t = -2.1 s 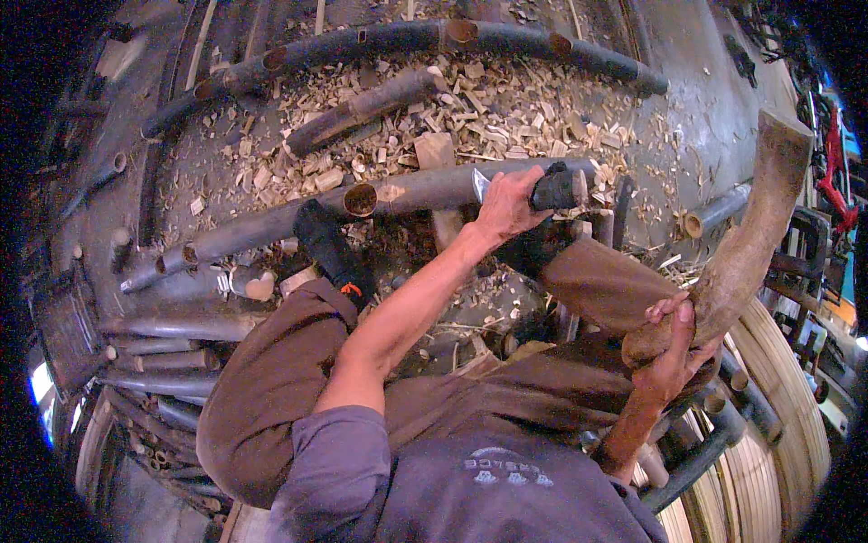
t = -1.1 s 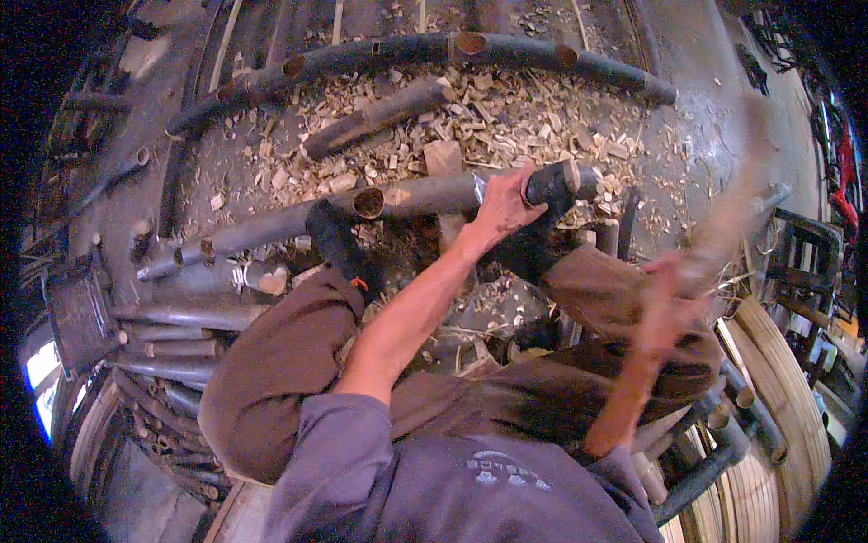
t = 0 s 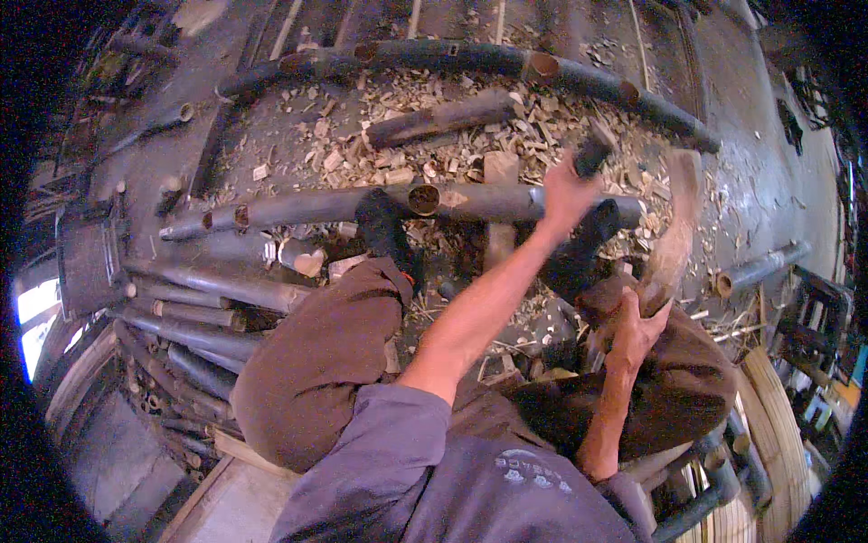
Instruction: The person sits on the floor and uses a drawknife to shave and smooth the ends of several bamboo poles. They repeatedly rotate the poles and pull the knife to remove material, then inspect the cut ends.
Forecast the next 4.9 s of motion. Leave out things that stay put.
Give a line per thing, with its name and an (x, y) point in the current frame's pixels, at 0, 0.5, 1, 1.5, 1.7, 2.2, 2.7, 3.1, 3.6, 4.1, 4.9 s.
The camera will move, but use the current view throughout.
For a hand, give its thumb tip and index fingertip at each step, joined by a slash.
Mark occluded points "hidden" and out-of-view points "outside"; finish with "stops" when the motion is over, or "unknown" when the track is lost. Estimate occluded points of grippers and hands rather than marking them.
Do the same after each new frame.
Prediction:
curved wooden mallet: (671, 244) (599, 117) (585, 122) (475, 79) (408, 194) (410, 191) (345, 184) (418, 200) (429, 193) (758, 293) (655, 287)
chisel with black-wrapped handle: (580, 166) (431, 191) (450, 200) (447, 195) (457, 191) (466, 197) (466, 200) (466, 202) (466, 206) (611, 240) (597, 211)
left hand: (597, 178)/(583, 160) (451, 188)/(432, 173) (470, 198)/(452, 187) (462, 195)/(452, 190) (478, 192)/(457, 171) (492, 195)/(474, 180) (479, 189)/(457, 173) (497, 196)/(472, 179) (497, 189)/(473, 167) (626, 264)/(625, 232) (603, 236)/(605, 200)
right hand: (627, 288)/(668, 286) (589, 217)/(656, 158) (571, 226)/(654, 156) (473, 191)/(571, 39) (442, 210)/(431, 157) (476, 224)/(458, 162) (380, 207)/(341, 141) (486, 229)/(470, 165) (508, 224)/(490, 171) (692, 328)/(735, 323) (638, 291)/(654, 291)

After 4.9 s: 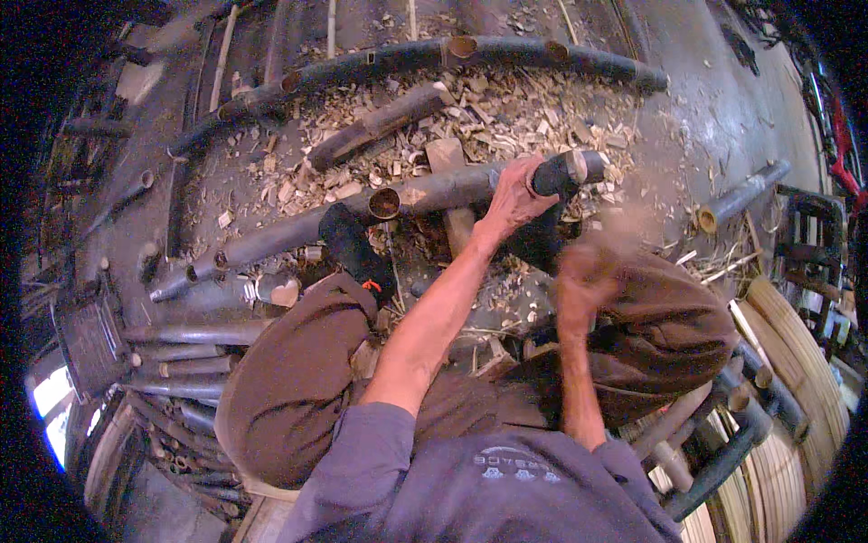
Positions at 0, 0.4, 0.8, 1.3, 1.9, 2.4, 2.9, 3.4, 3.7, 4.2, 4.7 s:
curved wooden mallet: (617, 238) (581, 192) (596, 218) (603, 190) (599, 188) (607, 197) (641, 189) (715, 187) (701, 188) (753, 209) (645, 228)
chisel with black-wrapped handle: (540, 178) (531, 179) (535, 196) (434, 167) (431, 163) (423, 174) (433, 141) (546, 176) (542, 173) (536, 164) (540, 166)
left hand: (553, 200)/(545, 164) (547, 194)/(544, 162) (551, 206)/(548, 183) (459, 177)/(462, 160) (443, 182)/(445, 173) (434, 189)/(435, 178) (457, 155)/(443, 130) (570, 190)/(555, 156) (562, 185)/(547, 160) (554, 177)/(536, 145) (555, 181)/(542, 153)
right hand: (598, 246)/(619, 242) (605, 229)/(640, 228) (553, 256)/(587, 241) (574, 232)/(600, 217) (568, 234)/(600, 225) (576, 241)/(609, 228) (603, 239)/(640, 226) (675, 242)/(699, 234) (662, 239)/(691, 231) (679, 228)/(700, 221) (606, 230)/(647, 221)

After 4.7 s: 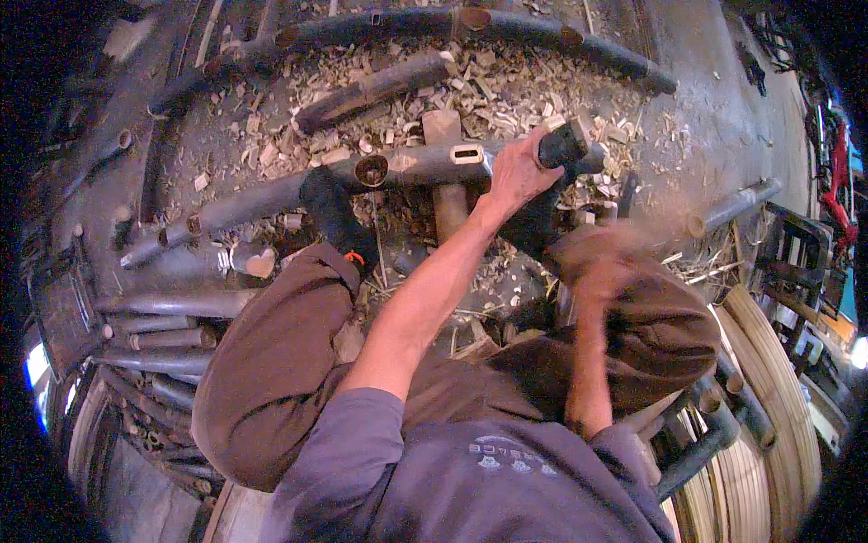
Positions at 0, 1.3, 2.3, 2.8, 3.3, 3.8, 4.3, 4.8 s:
curved wooden mallet: (644, 231) (547, 117) (435, 59) (130, 87) (374, 164) (421, 130) (698, 222) (708, 182)
chisel with black-wrapped handle: (542, 152) (387, 174) (389, 164) (397, 169) (405, 174) (419, 170) (554, 177) (535, 150)
left hand: (556, 170)/(546, 140) (407, 167)/(385, 157) (410, 156)/(394, 149) (419, 155)/(396, 134) (437, 163)/(405, 138) (443, 161)/(424, 149) (576, 198)/(561, 164) (552, 162)/(537, 142)
right hand: (605, 227)/(646, 223) (537, 208)/(598, 149) (451, 186)/(558, 67) (262, 169)/(255, 14) (434, 200)/(422, 148) (493, 186)/(489, 122) (661, 261)/(691, 261) (673, 230)/(698, 225)

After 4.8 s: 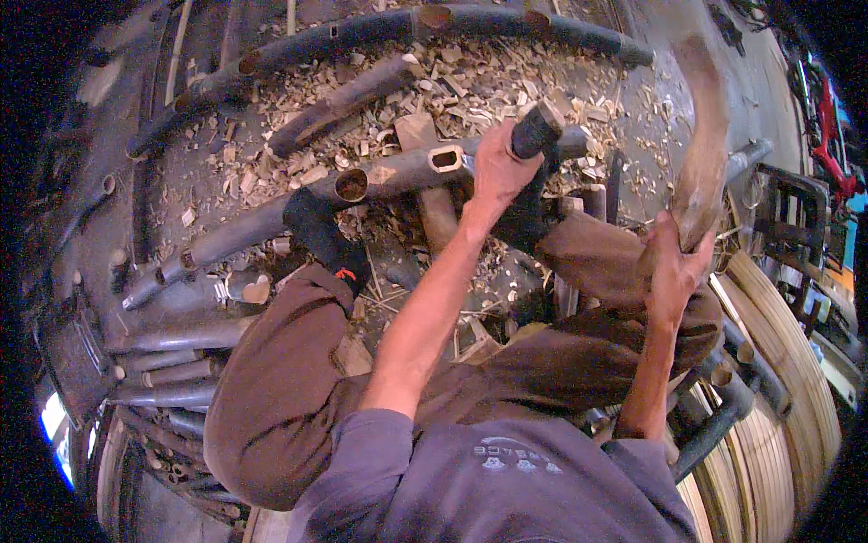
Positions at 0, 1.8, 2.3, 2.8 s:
curved wooden mallet: (703, 163) (250, 114) (348, 126) (685, 217)
chisel with black-wrapped handle: (519, 143) (375, 170) (402, 174) (522, 183)
left hand: (539, 154)/(521, 134) (414, 158)/(387, 145) (446, 164)/(427, 152) (533, 205)/(529, 175)
right hand: (669, 216)/(695, 208) (387, 187)/(377, 93) (448, 191)/(452, 113) (641, 269)/(674, 258)

